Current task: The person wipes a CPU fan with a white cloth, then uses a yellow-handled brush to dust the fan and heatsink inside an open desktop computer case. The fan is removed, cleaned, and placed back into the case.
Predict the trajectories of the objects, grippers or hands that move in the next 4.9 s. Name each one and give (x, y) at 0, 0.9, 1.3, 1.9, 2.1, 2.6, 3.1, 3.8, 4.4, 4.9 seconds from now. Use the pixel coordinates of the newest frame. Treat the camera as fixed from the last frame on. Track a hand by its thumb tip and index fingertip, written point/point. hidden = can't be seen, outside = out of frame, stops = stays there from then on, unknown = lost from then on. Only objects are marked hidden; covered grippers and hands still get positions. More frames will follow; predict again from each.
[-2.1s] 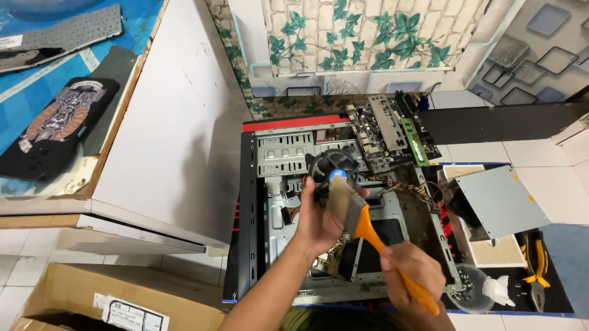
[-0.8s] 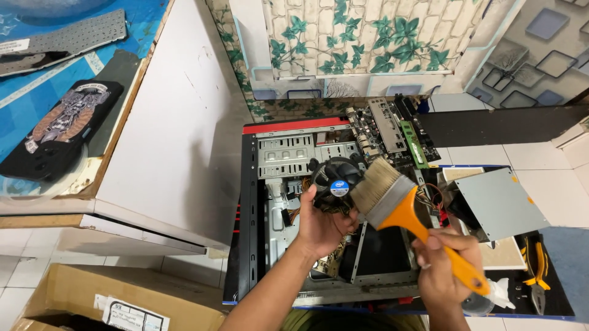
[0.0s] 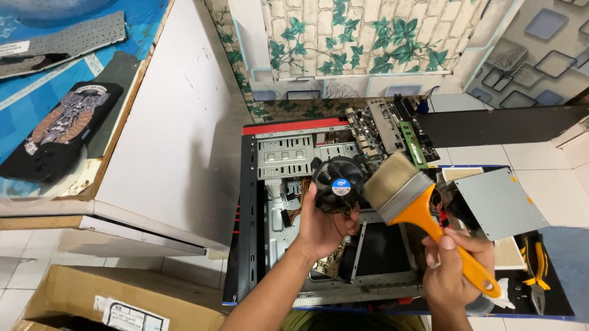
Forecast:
CPU fan with round heatsink: (339, 184) (342, 186) (348, 195) (360, 200) (368, 210) (373, 217) (377, 218) (363, 206) stops
yellow-handled paintbrush: (421, 215) (435, 210) (430, 220) (482, 219) (469, 219) (487, 218) (481, 223) (462, 224) (464, 224) (458, 237)
left hand: (314, 184)/(352, 194) (320, 190)/(355, 200) (341, 204)/(364, 200) (356, 218)/(352, 200) (368, 224)/(366, 205) (370, 235)/(372, 209) (366, 237)/(371, 206) (362, 220)/(361, 200) (359, 221)/(359, 195) (357, 229)/(353, 193)
right hand: (446, 237)/(450, 239) (461, 233)/(467, 236) (462, 242)/(468, 247) (514, 246)/(519, 250) (505, 237)/(511, 244) (524, 239)/(531, 248) (520, 245)/(527, 253) (493, 249)/(500, 254) (492, 242)/(497, 248) (492, 248)/(498, 255)

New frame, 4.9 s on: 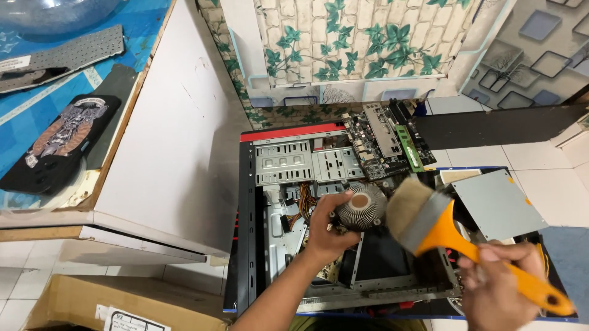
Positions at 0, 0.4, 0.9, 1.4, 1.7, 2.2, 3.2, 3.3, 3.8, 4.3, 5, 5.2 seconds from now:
CPU fan with round heatsink: (361, 206) (360, 206) (352, 201) (349, 199) (361, 204) (357, 199) (380, 242) (380, 243) (383, 246) (382, 247) (375, 228) (369, 222)
yellow-handled paintbrush: (453, 239) (458, 238) (450, 234) (464, 227) (469, 226) (460, 232) (503, 242) (501, 244) (483, 241) (464, 238) (500, 238) (471, 240)
left hand: (354, 232)/(348, 197) (357, 234)/(349, 198) (357, 221)/(341, 192) (350, 216)/(337, 188) (351, 225)/(351, 192) (354, 230)/(345, 191) (367, 254)/(373, 213) (367, 254)/(374, 214) (370, 254)/(378, 220) (370, 254)/(379, 219) (365, 241)/(365, 199) (358, 238)/(352, 182)
right hand: (487, 250)/(492, 257) (492, 246)/(499, 258) (484, 262)/(490, 260) (493, 251)/(492, 250) (504, 243)/(511, 256) (495, 245)/(502, 253) (581, 258)/(549, 251) (575, 257)/(548, 253) (495, 237)/(485, 236) (471, 241)/(463, 228) (500, 243)/(499, 230) (478, 241)/(475, 235)

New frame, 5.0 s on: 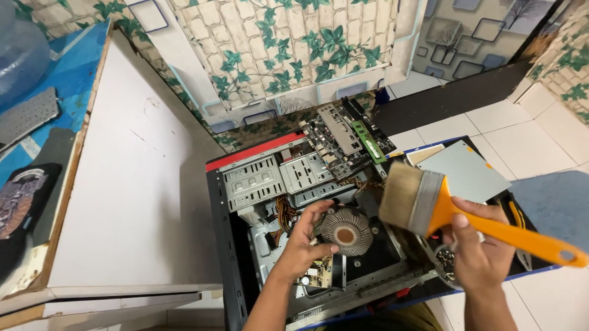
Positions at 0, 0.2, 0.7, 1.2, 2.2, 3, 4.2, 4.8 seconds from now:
CPU fan with round heatsink: (346, 231) (340, 225) (318, 212) (306, 205) (294, 195) (294, 197) (290, 197) (299, 196)
yellow-handled paintbrush: (457, 215) (433, 223) (432, 220) (413, 230) (352, 246) (365, 241) (360, 243) (367, 228)
left hand: (339, 246)/(331, 204) (333, 243)/(316, 190) (309, 213)/(297, 191) (297, 210)/(288, 195) (287, 203)/(288, 196) (290, 207)/(277, 209) (287, 205)/(285, 203) (295, 206)/(293, 196)
right hand: (459, 220)/(456, 207) (439, 223)/(434, 217) (434, 225)/(438, 221) (412, 233)/(414, 232) (347, 256)/(350, 256) (357, 256)/(357, 257) (353, 252)/(359, 255) (361, 237)/(369, 241)

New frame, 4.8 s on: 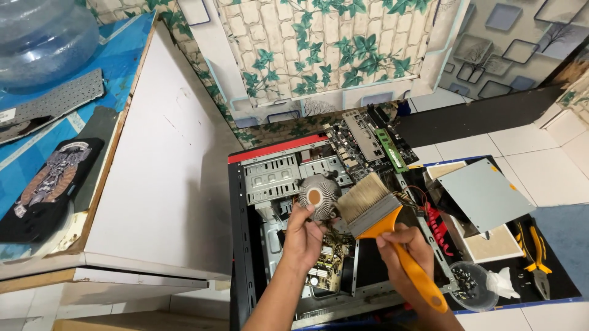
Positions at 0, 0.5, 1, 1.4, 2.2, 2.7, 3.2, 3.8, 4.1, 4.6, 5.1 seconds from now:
CPU fan with round heatsink: (318, 196) (316, 198) (314, 196) (313, 196) (274, 193) (262, 173) (266, 173) stops
yellow-handled paintbrush: (387, 233) (380, 238) (374, 240) (372, 241) (392, 257) (394, 256) (390, 254) stops
left hand: (315, 205)/(312, 195) (314, 206)/(317, 194) (313, 206)/(313, 201) (313, 205)/(310, 196) (282, 198)/(263, 201) (265, 174)/(250, 184) (266, 177)/(252, 183) (276, 183)/(256, 185) (277, 184)/(255, 184) (264, 208)/(254, 203) (305, 231)/(299, 236)
right hand: (380, 241)/(388, 246) (374, 246)/(380, 251) (367, 251)/(375, 255) (363, 254)/(369, 255) (385, 266)/(387, 267) (387, 264)/(391, 267) (384, 264)/(389, 266) stops

